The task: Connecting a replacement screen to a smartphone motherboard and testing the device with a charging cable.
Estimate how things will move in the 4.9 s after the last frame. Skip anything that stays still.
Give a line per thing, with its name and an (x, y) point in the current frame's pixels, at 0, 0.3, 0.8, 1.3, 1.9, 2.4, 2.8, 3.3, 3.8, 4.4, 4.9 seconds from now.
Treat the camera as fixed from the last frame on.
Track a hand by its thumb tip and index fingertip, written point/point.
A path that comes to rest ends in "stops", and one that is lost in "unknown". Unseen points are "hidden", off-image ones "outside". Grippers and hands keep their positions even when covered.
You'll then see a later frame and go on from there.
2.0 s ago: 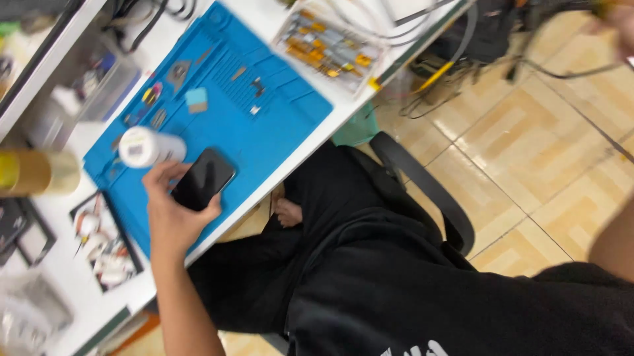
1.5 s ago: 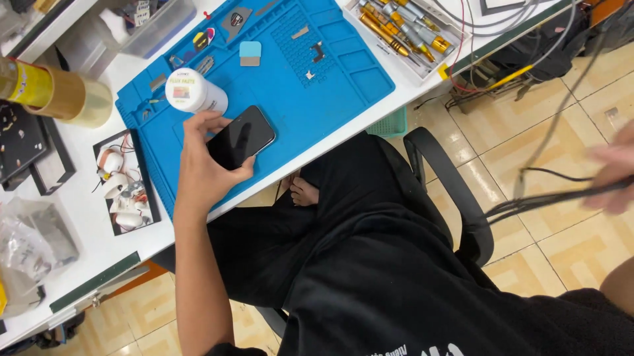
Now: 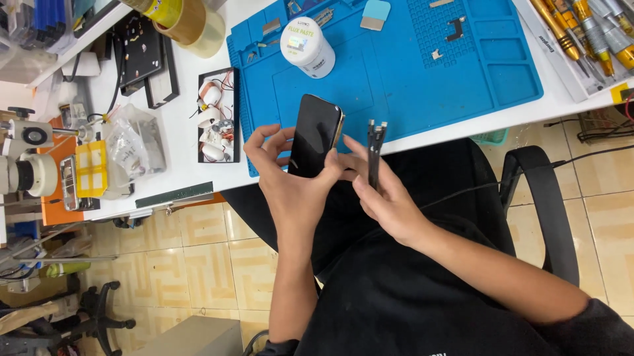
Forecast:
black smartphone with loose screen: (316, 136) (331, 136) (329, 147) (316, 180) (281, 148) (285, 158) (280, 162) (283, 161) (283, 138) stops
black multi-head charging cable: (374, 163) (371, 176) (388, 178) (375, 190) (362, 214) (341, 211) (346, 211) (341, 203) (365, 185) stops
left hand: (334, 157)/(274, 128) (351, 159)/(287, 134) (351, 164)/(279, 128) (247, 152)/(296, 110) (221, 134)/(250, 101) (221, 140)/(254, 109) (216, 148)/(251, 118) (221, 152)/(257, 118) (224, 123)/(255, 92) (224, 131)/(250, 96) (225, 130)/(249, 94)
right hand: (354, 179)/(346, 146) (343, 195)/(337, 177) (356, 198)/(355, 196) (361, 207)/(344, 207) (355, 211)/(341, 206) (332, 205)/(320, 197) (335, 203)/(324, 197) (332, 206)/(327, 198) (419, 246)/(424, 240) (453, 199)/(462, 212) (453, 197)/(460, 211)

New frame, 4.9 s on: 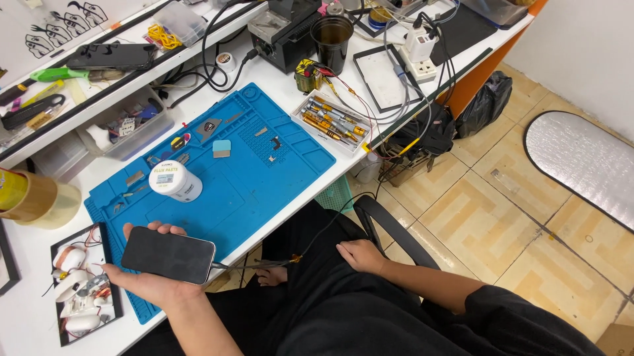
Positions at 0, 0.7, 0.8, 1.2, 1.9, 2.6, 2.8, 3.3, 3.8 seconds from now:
black multi-head charging cable: (266, 264) (266, 264) (266, 264) (266, 264) (266, 264) (239, 265) (254, 275) (318, 259) (398, 237)
right hand: (338, 249)/(348, 257) (337, 245)/(350, 257) (337, 245)/(350, 257) (337, 245)/(349, 257) (334, 260)/(347, 264) (222, 261)/(223, 256) (230, 285)/(238, 273) (332, 265)/(323, 249) (404, 238)/(388, 242)

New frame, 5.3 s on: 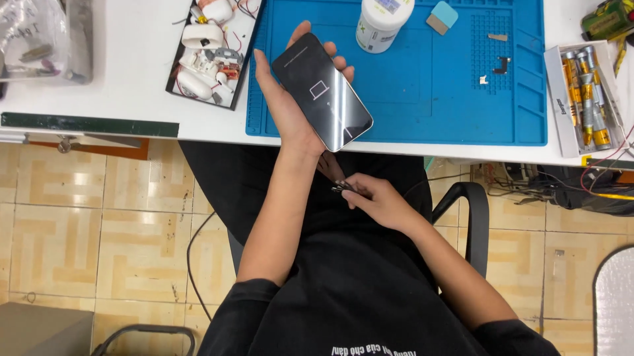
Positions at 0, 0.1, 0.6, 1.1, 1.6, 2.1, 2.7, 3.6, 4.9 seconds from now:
black multi-head charging cable: (346, 188) (366, 193) (363, 184) (369, 159) (366, 154) (360, 160) (362, 163) (362, 163) (380, 170)
left hand: (258, 51)/(310, 25) (259, 54)/(310, 27) (258, 53)/(309, 27) (258, 52)/(310, 27) (258, 52)/(310, 25) (256, 52)/(325, 17) (255, 53)/(337, 20) (252, 55)/(336, 23) (251, 62)/(335, 26)
right hand: (345, 190)/(346, 196) (363, 200)/(359, 203) (363, 188)/(351, 179) (365, 158)/(360, 150) (363, 153)/(357, 142) (364, 161)/(358, 148) (365, 164)/(360, 154) (364, 164)/(359, 154) (387, 174)/(386, 154)

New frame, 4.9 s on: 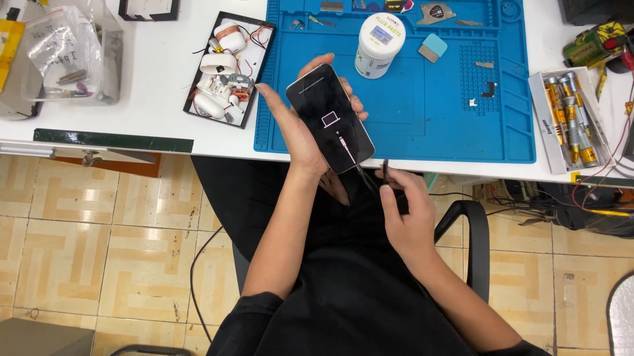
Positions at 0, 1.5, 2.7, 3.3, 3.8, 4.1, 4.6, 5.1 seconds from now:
right hand: (382, 189)/(381, 171) (399, 220)/(405, 238) stops

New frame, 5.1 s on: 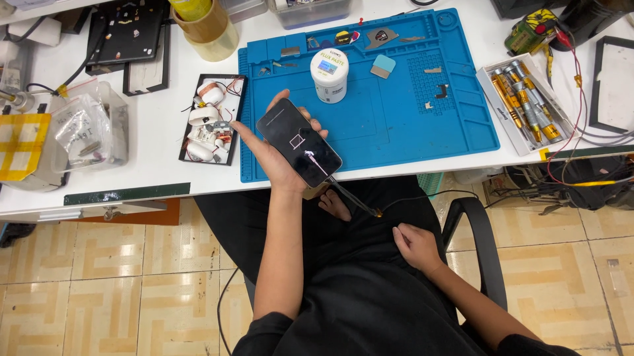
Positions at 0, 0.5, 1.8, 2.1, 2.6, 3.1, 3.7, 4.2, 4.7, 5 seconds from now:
black smartphone with loose screen: (299, 143) (299, 143) (309, 154) (314, 149) (332, 114) (334, 112) (334, 109) (315, 95) (325, 107) (320, 104)
black multi-head charging cable: (357, 201) (358, 207) (367, 224) (367, 224) (367, 224) (367, 224) (367, 224) hidden hidden hidden
left hand: (232, 127)/(287, 91) (231, 127)/(288, 92) (321, 77)/(352, 153) (322, 69)/(354, 141) (313, 153)/(313, 86) (313, 140)/(304, 85) (304, 106)/(306, 90) (297, 100)/(298, 91) (297, 105)/(296, 97) (296, 99)/(293, 98)
right hand: (396, 228)/(405, 243) (360, 213)/(362, 199) (359, 172)/(353, 141) (356, 161)/(346, 131) (369, 135)/(363, 100) (374, 132)/(365, 96) (371, 104)/(363, 74) (335, 113)/(336, 112) (336, 113)/(337, 113) (329, 110)/(335, 112)

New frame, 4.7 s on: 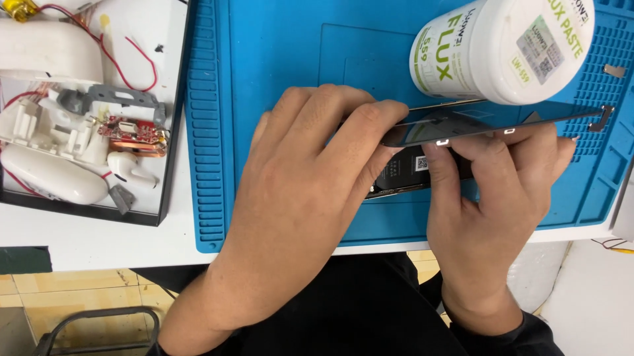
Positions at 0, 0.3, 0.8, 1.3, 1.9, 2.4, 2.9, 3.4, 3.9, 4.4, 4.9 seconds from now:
black smartphone with loose screen: (446, 148) (444, 148) (428, 161) (443, 152) (440, 154) (437, 153) (434, 159) (438, 161) (442, 161) (445, 157) (474, 170)
left hand: (391, 140)/(397, 117) (399, 130)/(391, 123) (394, 136)/(389, 129) (377, 153)/(395, 123) (374, 152)/(387, 126) (377, 151)/(388, 130) (377, 160)/(391, 129) (383, 160)/(395, 131) (383, 166)/(400, 130) (383, 161)/(402, 126) (384, 201)/(424, 153)
right hand: (435, 135)/(445, 145) (433, 134)/(445, 145) (464, 159)/(462, 153) (421, 186)/(430, 146) (379, 186)/(411, 164) (378, 186)/(415, 166) (423, 168)/(423, 153) (425, 168)/(423, 155) (425, 170)/(427, 154) (423, 169)/(424, 154) (523, 300)/(511, 272)

